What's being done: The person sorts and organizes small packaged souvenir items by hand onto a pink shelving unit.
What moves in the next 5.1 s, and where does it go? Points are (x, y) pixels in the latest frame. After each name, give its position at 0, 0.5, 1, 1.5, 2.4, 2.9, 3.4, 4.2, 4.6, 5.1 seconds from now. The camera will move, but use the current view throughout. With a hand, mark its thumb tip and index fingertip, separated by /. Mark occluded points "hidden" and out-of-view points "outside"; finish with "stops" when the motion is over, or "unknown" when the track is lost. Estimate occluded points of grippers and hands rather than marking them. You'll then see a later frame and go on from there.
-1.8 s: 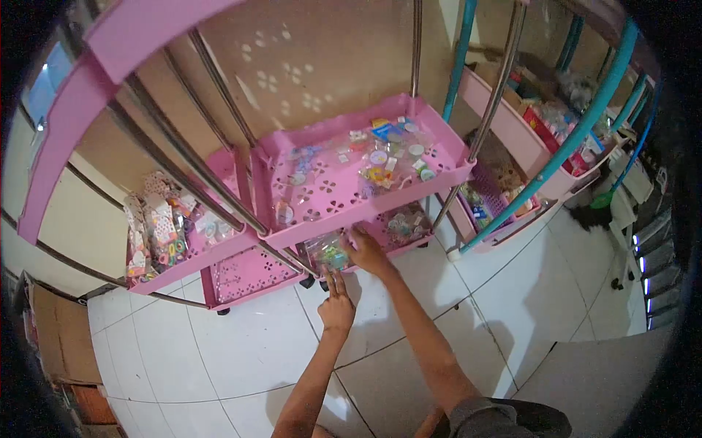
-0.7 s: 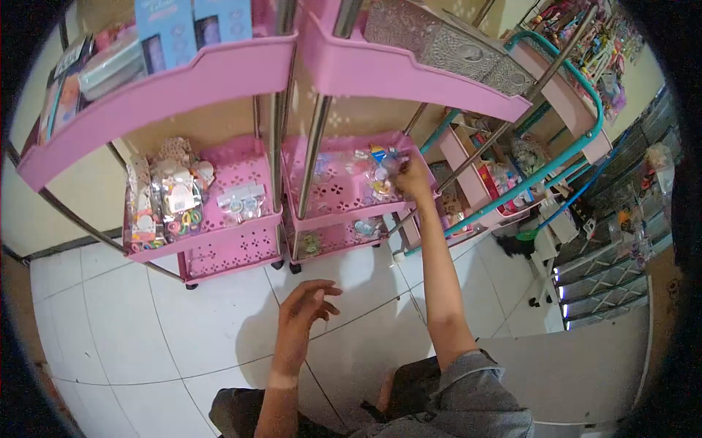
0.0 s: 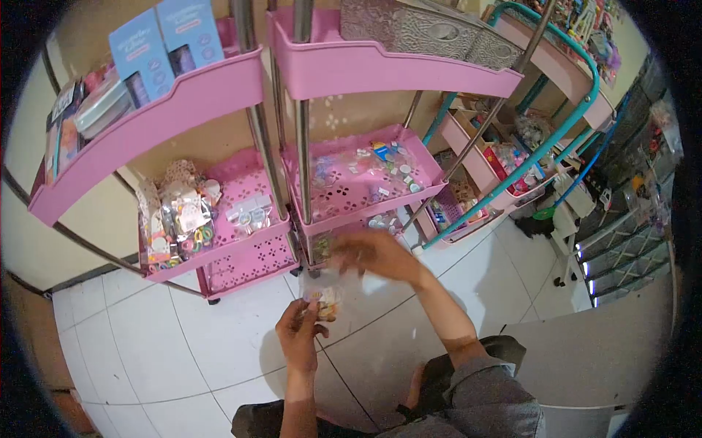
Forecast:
clear packet of yellow and orange trinkets: (325, 303) (320, 305) (323, 304) (309, 321) (312, 317) (295, 317) (289, 326) (281, 340) hidden hidden
clear packet with coral-pink trinket: (360, 154) (364, 157) (397, 226) (320, 299) (332, 313) (309, 320) (257, 326) (272, 329) (282, 320) (309, 341)
clear packet of cream trinkets: hidden hidden (382, 217) (315, 276) (335, 289) (343, 292) (400, 256) (321, 243) (323, 244) (326, 245)
left hand: (316, 306)/(319, 301) (319, 307)/(320, 307) (317, 307)/(302, 285) (313, 321)/(310, 317) (306, 326)/(311, 313) (308, 328)/(307, 324) (260, 332)/(238, 315) (274, 331)/(251, 316) (285, 326)/(253, 310) (316, 343)/(296, 325)
right hand: (338, 276)/(333, 260) (370, 154)/(373, 147) (408, 211)/(396, 205) (329, 295)/(330, 265) (350, 290)/(342, 285) (348, 299)/(345, 272) (399, 264)/(406, 243) (325, 255)/(325, 250) (330, 262)/(324, 259) (324, 342)/(298, 320)

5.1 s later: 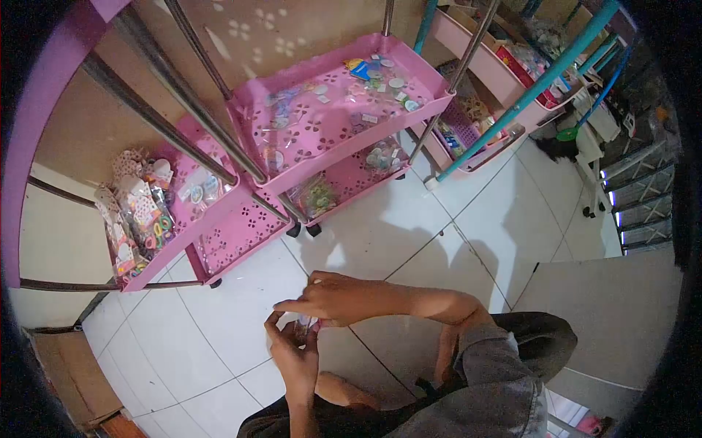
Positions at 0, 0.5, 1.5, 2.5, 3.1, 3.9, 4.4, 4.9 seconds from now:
clear packet with coral-pink trinket: (305, 326) (389, 157) (385, 157) hidden hidden hidden hidden hidden
yellow toy on blue header card: (359, 69) (359, 69) (359, 69) (362, 62) (321, 194) (240, 324) (246, 314) (267, 303)
clear packet with teal trinket: (374, 74) (374, 74) (374, 74) hidden (358, 210) (359, 243) (380, 157) (385, 156)
left hand: (313, 328)/(284, 311) (360, 233)/(330, 215) (383, 180)/(375, 161) (324, 309)/(320, 300) (278, 316)/(278, 288) (221, 332)/(221, 314) (231, 323)/(231, 309) (252, 308)/(250, 297)
right hand: (322, 326)/(283, 306) (398, 188)/(399, 182) (393, 177)/(391, 168) (367, 76)/(367, 66) (348, 168)/(331, 145) (363, 263)/(358, 242) (406, 171)/(397, 165) (399, 170)/(395, 169)

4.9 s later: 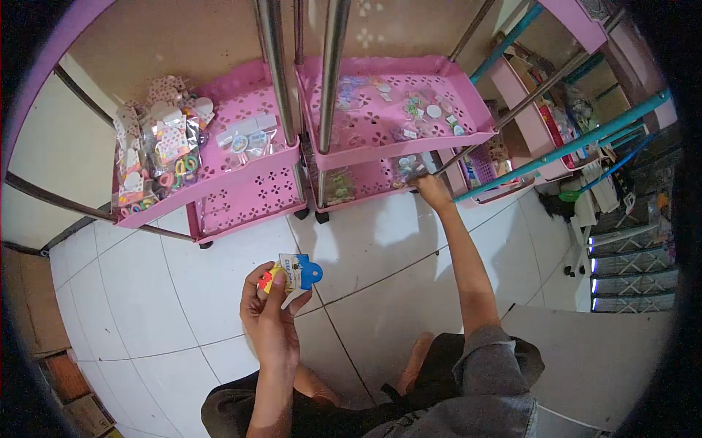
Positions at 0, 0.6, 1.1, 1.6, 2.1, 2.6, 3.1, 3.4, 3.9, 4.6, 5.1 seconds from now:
yellow toy on blue header card: (291, 274) (309, 264) (355, 244) (214, 143) (231, 146) stops
clear packets of blue and lilac trinkets: (350, 92) (350, 92) (350, 92) (350, 92) (350, 92) (347, 91) (344, 73) (428, 133) (335, 268) (416, 169) (408, 167)
left hand: (277, 276)/(274, 264) (280, 276)/(289, 259) (300, 280)/(299, 265) (271, 285)/(273, 274) (269, 287)/(268, 272) (281, 288)/(281, 276) (289, 286)/(288, 276) (330, 302)/(335, 279) (315, 293)/(307, 283) (325, 294)/(306, 281) (319, 289)/(306, 277)
right hand: (419, 184)/(415, 182) (330, 260)/(326, 258) (373, 244)/(372, 242) (225, 137)/(214, 120) (391, 129)/(374, 112) (363, 102)/(342, 75) (357, 85)/(357, 82) (445, 141)/(435, 128) (368, 268)/(353, 257) (433, 196)/(431, 184) (423, 181)/(416, 177)

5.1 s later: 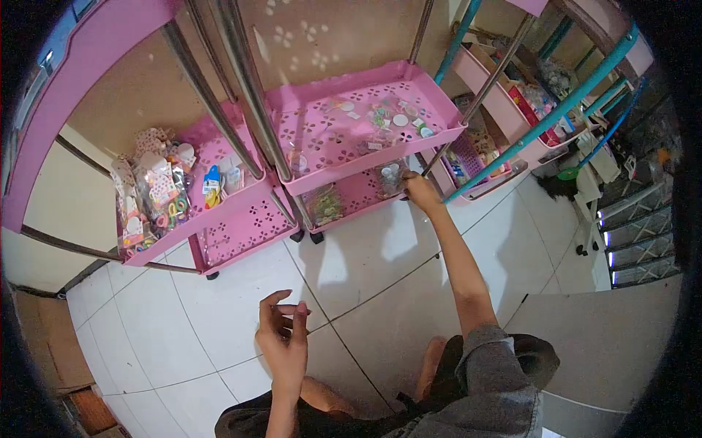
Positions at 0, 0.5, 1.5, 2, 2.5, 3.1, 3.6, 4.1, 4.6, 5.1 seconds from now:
clear packet with peach trinket: (296, 163) (296, 163) (296, 163) (295, 145) (330, 194) (294, 284) (172, 227) (401, 177) (396, 175) (387, 185)
left hand: (301, 305)/(289, 295) (302, 307)/(293, 295) (307, 307)/(293, 296) (307, 299)/(294, 288) (298, 304)/(291, 287) (269, 307)/(271, 299) (214, 302)/(211, 287) (331, 312)/(326, 299) (386, 214)/(375, 196) (385, 196)/(367, 179)
right hand: (409, 188)/(401, 185) (405, 194)/(394, 185) (403, 195)/(405, 182) (306, 153)/(295, 131) (351, 197)/(347, 150) (311, 303)/(291, 254) (201, 214)/(193, 200) (424, 199)/(424, 193) (407, 194)/(402, 191) (443, 162)/(437, 145)

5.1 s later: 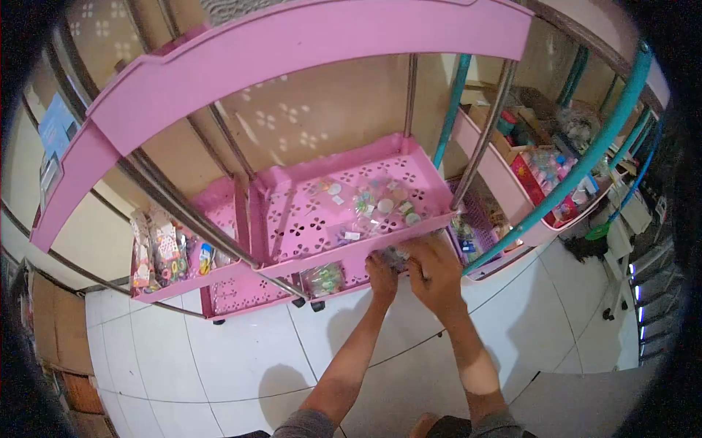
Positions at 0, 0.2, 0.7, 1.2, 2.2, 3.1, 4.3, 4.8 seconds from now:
long clear packet with orange trinket: (333, 191) (335, 200) (338, 226) (325, 223) (162, 341) (170, 347) (390, 260) (391, 255)
small clear packet with white label: (350, 234) (350, 234) (355, 232) (332, 250) (317, 280) (321, 276) stops
left hand: (391, 270)/(374, 253) (394, 272)/(376, 254) (303, 375)/(304, 363) (252, 372)/(253, 356) (156, 339)/(158, 334) (169, 344)/(171, 338) (383, 286)/(371, 258) (393, 272)/(388, 258)
right hand: (413, 259)/(405, 241) (333, 190)/(343, 169) (350, 229)/(338, 213) (331, 243)/(332, 218) (325, 293)/(320, 287) (318, 285)/(311, 280) (412, 275)/(406, 271) (402, 267)/(399, 260)

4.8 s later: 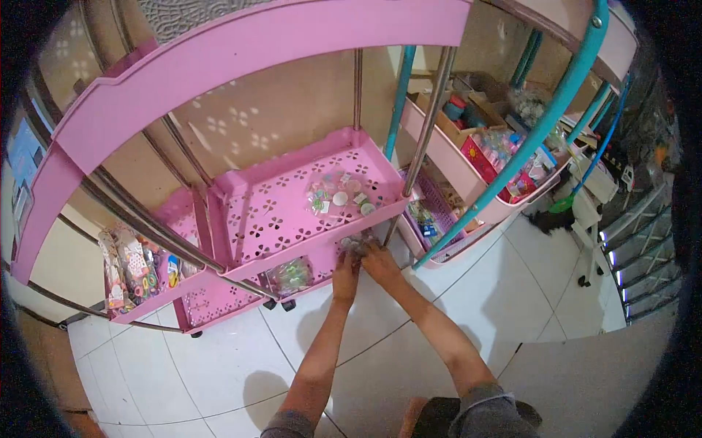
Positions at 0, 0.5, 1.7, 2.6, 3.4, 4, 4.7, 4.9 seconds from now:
clear packets of green trinkets with round labels: (333, 197) (324, 188) (252, 338) (331, 325) (410, 270) (312, 315) (306, 296) (306, 297)
clear packet with pale pink trinket: hidden hidden (321, 198) (321, 198) (308, 198) (300, 324) (291, 294) (292, 292)
left hand: (357, 263)/(351, 250) (363, 263)/(362, 249) (248, 385)/(223, 362) (327, 347)/(303, 319) (295, 203)/(285, 199) (303, 323)/(297, 318) (302, 311)/(295, 293) (302, 309)/(293, 293)
right hand: (365, 258)/(362, 251) (319, 204)/(331, 169) (253, 323)/(244, 305) (342, 313)/(343, 301) (417, 276)/(424, 256) (318, 322)/(301, 301) (311, 302)/(291, 284) (311, 301)/(296, 289)

